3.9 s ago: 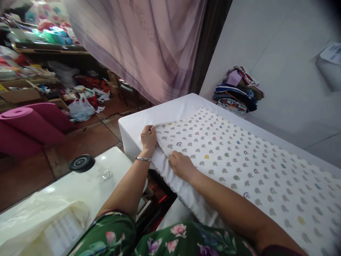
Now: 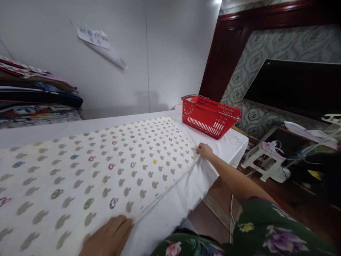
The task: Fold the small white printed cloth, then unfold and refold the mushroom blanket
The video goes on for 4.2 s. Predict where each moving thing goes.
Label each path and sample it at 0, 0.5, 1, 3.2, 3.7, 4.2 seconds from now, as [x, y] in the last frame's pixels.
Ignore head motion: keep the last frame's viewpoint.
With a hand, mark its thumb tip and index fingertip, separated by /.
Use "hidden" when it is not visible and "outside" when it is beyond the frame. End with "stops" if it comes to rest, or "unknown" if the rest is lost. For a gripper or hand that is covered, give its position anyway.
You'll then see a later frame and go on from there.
white mushroom-print blanket: [107, 167] [100, 169] [98, 168] [116, 179] [96, 187] [80, 194]

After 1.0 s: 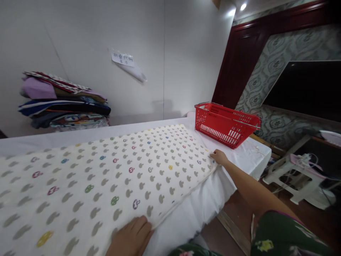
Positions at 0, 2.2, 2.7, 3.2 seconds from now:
white mushroom-print blanket: [120, 169] [135, 181] [120, 186] [109, 191]

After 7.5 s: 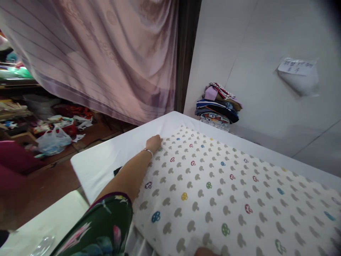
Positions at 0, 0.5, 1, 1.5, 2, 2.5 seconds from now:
white mushroom-print blanket: [240, 196] [242, 193] [252, 199] [248, 206] [249, 208] [251, 214]
left hand: [162, 139]/[160, 141] [162, 140]/[157, 142] [150, 149]/[147, 148] [138, 158]/[137, 157] [125, 169]/[124, 166] [126, 176]/[116, 179]

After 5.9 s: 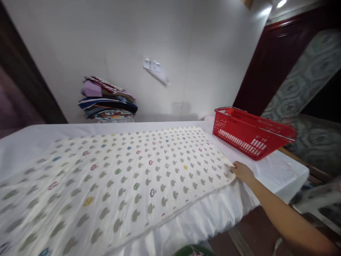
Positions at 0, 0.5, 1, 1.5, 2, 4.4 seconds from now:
white mushroom-print blanket: [139, 171] [146, 174] [148, 172] [168, 169] [180, 154] [189, 158]
right hand: [231, 167]/[232, 167] [190, 183]/[189, 185] [172, 195]/[172, 201] [185, 189]/[184, 194] [218, 158]/[212, 160] [216, 134]/[217, 132]

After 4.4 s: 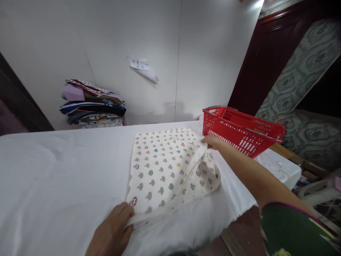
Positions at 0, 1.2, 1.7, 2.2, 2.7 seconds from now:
right hand: [200, 137]/[202, 136] [213, 161]/[215, 160] [220, 177]/[222, 178] [219, 176]/[222, 175] [218, 173]/[221, 173]

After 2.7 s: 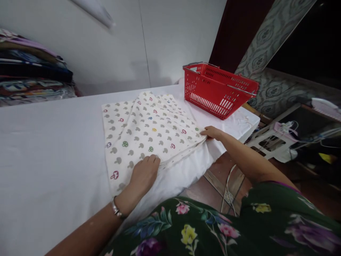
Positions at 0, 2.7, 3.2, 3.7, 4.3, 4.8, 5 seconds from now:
white mushroom-print blanket: [150, 134] hidden [151, 141] [152, 137] [151, 139] [152, 135] [151, 133]

